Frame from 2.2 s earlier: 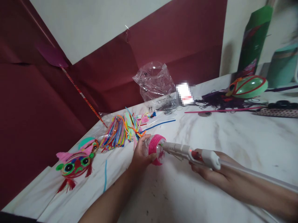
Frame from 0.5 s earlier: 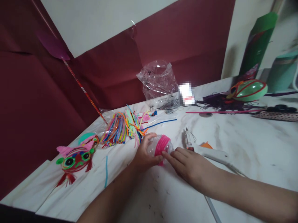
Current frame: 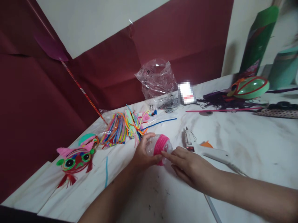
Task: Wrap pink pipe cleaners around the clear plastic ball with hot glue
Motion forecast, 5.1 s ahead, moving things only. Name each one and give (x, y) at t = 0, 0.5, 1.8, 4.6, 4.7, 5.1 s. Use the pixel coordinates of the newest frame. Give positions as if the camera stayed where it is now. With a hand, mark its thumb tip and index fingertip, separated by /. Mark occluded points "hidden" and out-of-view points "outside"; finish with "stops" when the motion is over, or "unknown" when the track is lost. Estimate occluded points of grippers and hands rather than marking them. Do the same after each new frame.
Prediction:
clear plastic ball wrapped in pink: (159, 147) (160, 148) hidden (152, 145) (152, 146) (155, 150)
pink pipe cleaner: (223, 110) (223, 110) (223, 110) (224, 109) (219, 109) (186, 127)
right hand: (172, 164)/(159, 155) (177, 162)/(163, 159) (185, 140)/(179, 134) (188, 112)/(187, 108) (184, 110)/(183, 106) (160, 139)/(161, 144)

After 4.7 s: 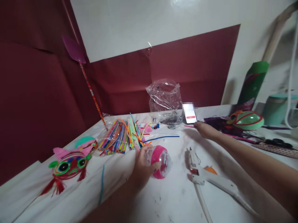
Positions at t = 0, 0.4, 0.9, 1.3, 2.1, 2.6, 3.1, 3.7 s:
clear plastic ball wrapped in pink: (158, 161) (161, 166) (162, 167) stops
pink pipe cleaner: (224, 134) (205, 149) (213, 153) (219, 159) (218, 160) (217, 162) (217, 158) (211, 156)
left hand: (160, 163)/(152, 147) (164, 169)/(158, 151) (167, 173)/(160, 152) (166, 171)/(160, 152) (165, 168)/(159, 151) (167, 172)/(160, 152) stops
right hand: (189, 128)/(187, 124) (173, 155)/(172, 161) (173, 158)/(173, 165) (173, 160)/(174, 166) (170, 162)/(173, 166) (169, 162)/(173, 167) (170, 165)/(170, 171) (170, 165)/(169, 171)

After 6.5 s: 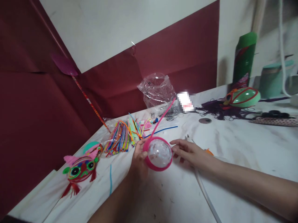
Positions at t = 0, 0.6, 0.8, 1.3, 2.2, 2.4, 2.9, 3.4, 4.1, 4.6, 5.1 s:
pink pipe cleaner: (162, 118) (180, 134) (184, 135) (179, 133) (177, 136) (182, 132) (174, 135) (174, 135) (178, 135) (181, 133) (206, 145)
left hand: (148, 151)/(148, 141) (160, 160)/(153, 144) (161, 161)/(154, 144) (161, 160)/(153, 144) (160, 159)/(153, 144) (161, 159)/(153, 144) (162, 159)/(153, 144) (161, 160)/(154, 144) (163, 161)/(155, 144) (162, 162)/(154, 143) (167, 169)/(158, 147)
right hand: (170, 149)/(168, 147) (173, 161)/(176, 165) (174, 164)/(171, 164) (176, 167)/(161, 159) (176, 167)/(161, 159) (176, 167)/(160, 158) (175, 167)/(159, 155) (175, 167)/(159, 155) (174, 169)/(159, 159) (175, 163)/(162, 157) (174, 156)/(169, 155)

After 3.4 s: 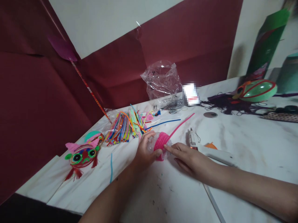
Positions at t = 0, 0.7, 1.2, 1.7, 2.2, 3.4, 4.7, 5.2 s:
pink pipe cleaner: (178, 127) (181, 127) (186, 125) (211, 138) (203, 142) (170, 114) (184, 115) (178, 117)
left hand: (162, 151)/(155, 135) (165, 152)/(156, 135) (163, 153)/(155, 135) (168, 160)/(160, 138) (169, 162)/(162, 139) (157, 146)/(150, 134) (164, 149)/(154, 136) (162, 148)/(155, 134)
right hand: (176, 158)/(161, 146) (175, 160)/(160, 150) (177, 154)/(164, 148) (176, 148)/(171, 146) (174, 149)/(177, 154) (185, 134)/(182, 135) (177, 157)/(162, 150) (178, 157)/(160, 148)

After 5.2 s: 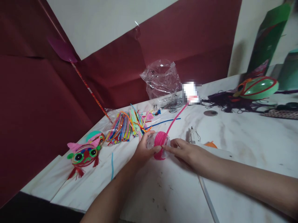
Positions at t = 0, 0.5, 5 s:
pink pipe cleaner: (177, 116) (174, 116) (162, 106)
left hand: (161, 147)/(155, 133) (165, 155)/(157, 131) (164, 157)/(157, 133)

